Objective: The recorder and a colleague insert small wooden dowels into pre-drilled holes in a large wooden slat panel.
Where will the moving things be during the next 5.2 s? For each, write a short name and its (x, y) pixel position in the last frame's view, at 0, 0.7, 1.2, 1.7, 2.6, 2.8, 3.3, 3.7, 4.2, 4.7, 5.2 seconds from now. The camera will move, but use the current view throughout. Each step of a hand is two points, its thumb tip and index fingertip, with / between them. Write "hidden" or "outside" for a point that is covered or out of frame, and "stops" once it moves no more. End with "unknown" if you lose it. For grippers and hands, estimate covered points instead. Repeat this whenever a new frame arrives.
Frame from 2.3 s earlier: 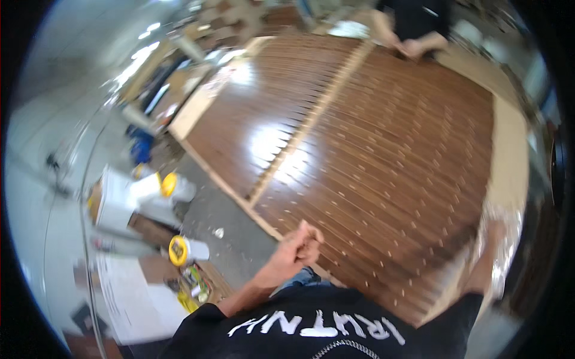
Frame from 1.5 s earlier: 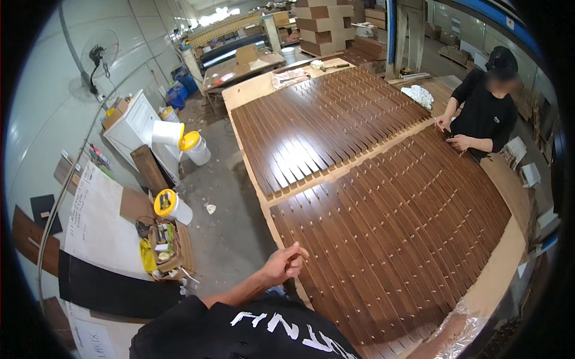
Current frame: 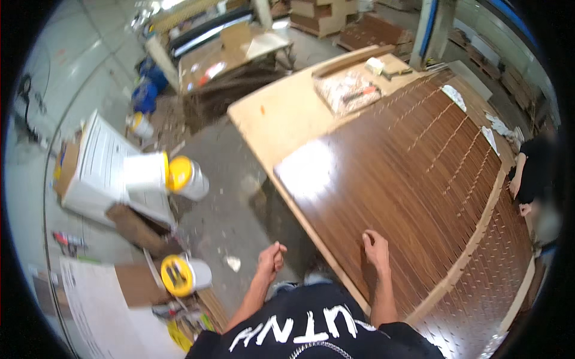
handful of wooden dowels: hidden hidden hidden hidden hidden hidden (374, 91) (356, 81) (340, 133) (363, 199) (357, 203)
small wooden dowel: hidden hidden hidden hidden hidden hidden hidden hidden (345, 87) (421, 105) (421, 105)
left hand: (276, 239)/(284, 247) (302, 100)/(301, 102) (304, 109)/(305, 111) (301, 106)/(302, 105) (300, 106)/(302, 105) (301, 107)/(302, 106) (301, 103)/(302, 103) (305, 98)/(309, 103) (341, 124)/(349, 129) (366, 191)/(371, 195) (362, 186)/(368, 198)
right hand: (366, 235)/(368, 231) (352, 94)/(354, 93) (352, 99)/(363, 91) (345, 93)/(356, 87) (357, 96)/(359, 98) (362, 91)/(364, 95) (382, 87)/(379, 87) (365, 76)/(359, 77) (357, 123)/(349, 126) (365, 183)/(365, 184) (360, 187)/(361, 187)

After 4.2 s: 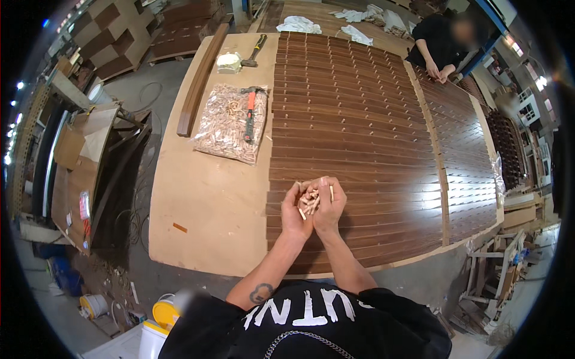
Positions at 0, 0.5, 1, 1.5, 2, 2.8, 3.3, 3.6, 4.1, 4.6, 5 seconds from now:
handful of wooden dowels: (309, 201) (373, 225) (365, 228) (359, 230) (341, 265) (357, 250) (357, 250) (356, 247) (360, 242) (352, 248) (352, 245)
small wooden dowel: (332, 193) (448, 167) (448, 167) (448, 167) hidden hidden hidden hidden hidden hidden hidden
small wooden dowel: hidden hidden hidden hidden (378, 204) (378, 204) (408, 166) (420, 147) hidden hidden hidden
left hand: (292, 184)/(307, 183) (362, 213)/(369, 212) (369, 222)/(377, 222) (355, 214)/(361, 220) (332, 251)/(340, 259) (355, 234)/(360, 244) (354, 234)/(360, 244) (351, 233)/(358, 241) (355, 228)/(362, 239) (348, 229)/(354, 239) (349, 231)/(355, 238)
right hand: (322, 180)/(315, 187) (370, 218)/(370, 218) (367, 224)/(367, 222) (378, 168)/(375, 168) (359, 115)/(358, 114) (401, 180)/(399, 179) (390, 178)/(389, 174) (412, 142)/(412, 145) (411, 147)/(411, 149) (403, 156)/(402, 155) (411, 152)/(412, 150)

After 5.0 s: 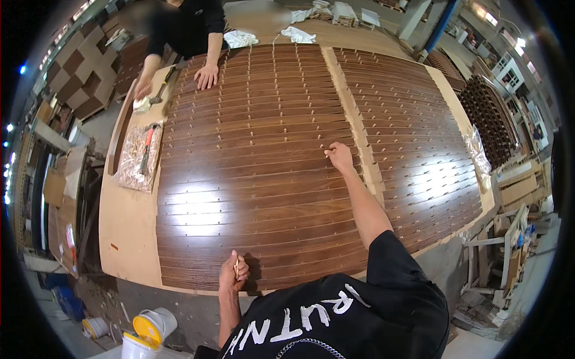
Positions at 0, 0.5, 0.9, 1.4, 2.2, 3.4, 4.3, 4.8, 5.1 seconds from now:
handful of wooden dowels: (236, 267) (238, 267) (251, 250) (264, 247) (272, 246) (264, 256) (278, 249) (271, 251) (273, 248)
small wooden dowel: hidden hidden hidden (282, 210) hidden (323, 181) (312, 192) stops
small wooden dowel: hidden hidden hidden hidden hidden hidden (275, 246) (320, 196) (311, 206)
left hand: (231, 252)/(240, 260) (230, 252)/(241, 260) (247, 234)/(255, 246) (265, 228)/(270, 240) (280, 241)/(281, 251) (263, 238)/(270, 250) (277, 239)/(284, 232) (270, 239)/(278, 235) (269, 237)/(278, 232)
right hand: (328, 152)/(331, 149) (327, 153)/(328, 153) (314, 164)/(321, 162) (298, 203)/(298, 203) (277, 233)/(279, 230) (330, 175)/(333, 175) (297, 225)/(296, 225) (332, 185)/(333, 183) (311, 200)/(318, 196)

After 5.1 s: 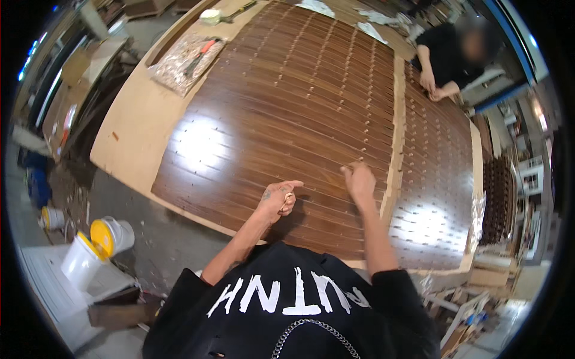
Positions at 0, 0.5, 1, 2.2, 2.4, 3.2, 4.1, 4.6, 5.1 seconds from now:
handful of wooden dowels: (287, 198) (291, 206) (285, 202) (287, 201) (284, 208) (297, 208) (290, 211) (286, 213) (299, 212)
small wooden dowel: hidden (304, 196) (359, 179) stops
left hand: (291, 185)/(300, 185) (297, 190)/(305, 194) (296, 189)/(303, 193) (292, 187)/(299, 189) (295, 191)/(302, 188) (310, 213)/(315, 189) (306, 225)/(314, 194) (301, 195)/(300, 206) (306, 196)/(313, 207)
right hand: (341, 171)/(348, 171) (310, 197)/(310, 196) (365, 178)/(366, 179) (356, 190)/(358, 191) (358, 190)/(361, 189) (342, 192)/(343, 192) (317, 215)/(315, 216) (353, 199)/(356, 198) (313, 210)/(314, 207)

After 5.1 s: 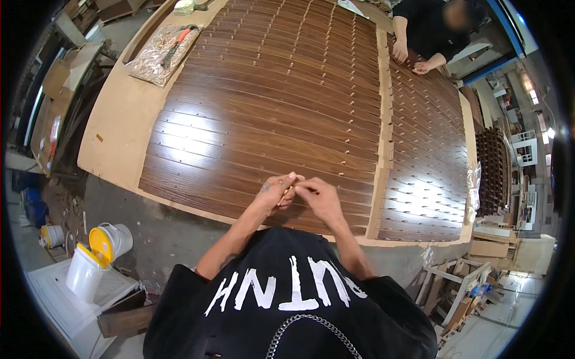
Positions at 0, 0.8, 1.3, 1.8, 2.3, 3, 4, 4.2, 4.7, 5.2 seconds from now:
handful of wooden dowels: (287, 190) (297, 191) (290, 192) (269, 193) (281, 204) (312, 218) (305, 211) (308, 211) (305, 216) (296, 221)
small wooden dowel: hidden hidden (310, 187) (338, 185) (342, 187) (350, 192) stops
left hand: (293, 173)/(302, 184) (299, 178)/(301, 193) (296, 171)/(298, 188) (273, 165)/(276, 180) (288, 176)/(298, 188) (316, 197)/(323, 207) (307, 190)/(317, 198) (306, 190)/(317, 199) (306, 198)/(314, 208) (298, 199)/(307, 207)
right hand: (302, 187)/(302, 184) (303, 189)/(301, 183) (314, 189)/(312, 181) (341, 183)/(344, 186) (334, 183)/(339, 183) (339, 199)/(340, 196) (335, 201)/(338, 197) (317, 223)/(317, 214) (347, 203)/(346, 202) (338, 205)/(342, 205)

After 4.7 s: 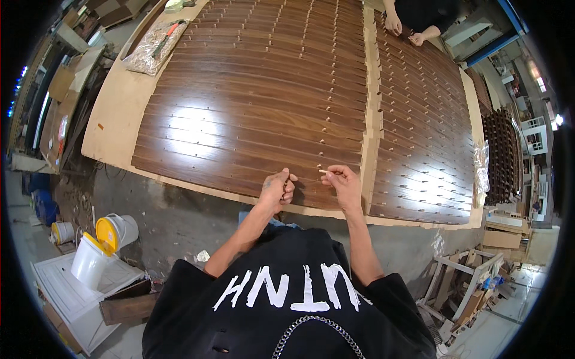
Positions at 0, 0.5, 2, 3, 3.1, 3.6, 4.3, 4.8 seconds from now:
handful of wooden dowels: (285, 187) (275, 191) (286, 213) hidden hidden hidden hidden hidden
small wooden dowel: hidden hidden (310, 197) (316, 184) stops
left hand: (285, 167)/(294, 178) (276, 168)/(286, 177) (300, 195)/(306, 202) (306, 209)/(300, 177) (306, 210)/(301, 178) (290, 204)/(281, 184) (281, 227)/(276, 195) (250, 197)/(255, 192)
right hand: (329, 172)/(328, 171) (323, 176)/(328, 177) (314, 200)/(312, 198) (300, 205)/(299, 201) (302, 204)/(301, 202) (316, 203)/(319, 201) (275, 224)/(275, 222) (281, 197)/(282, 195)

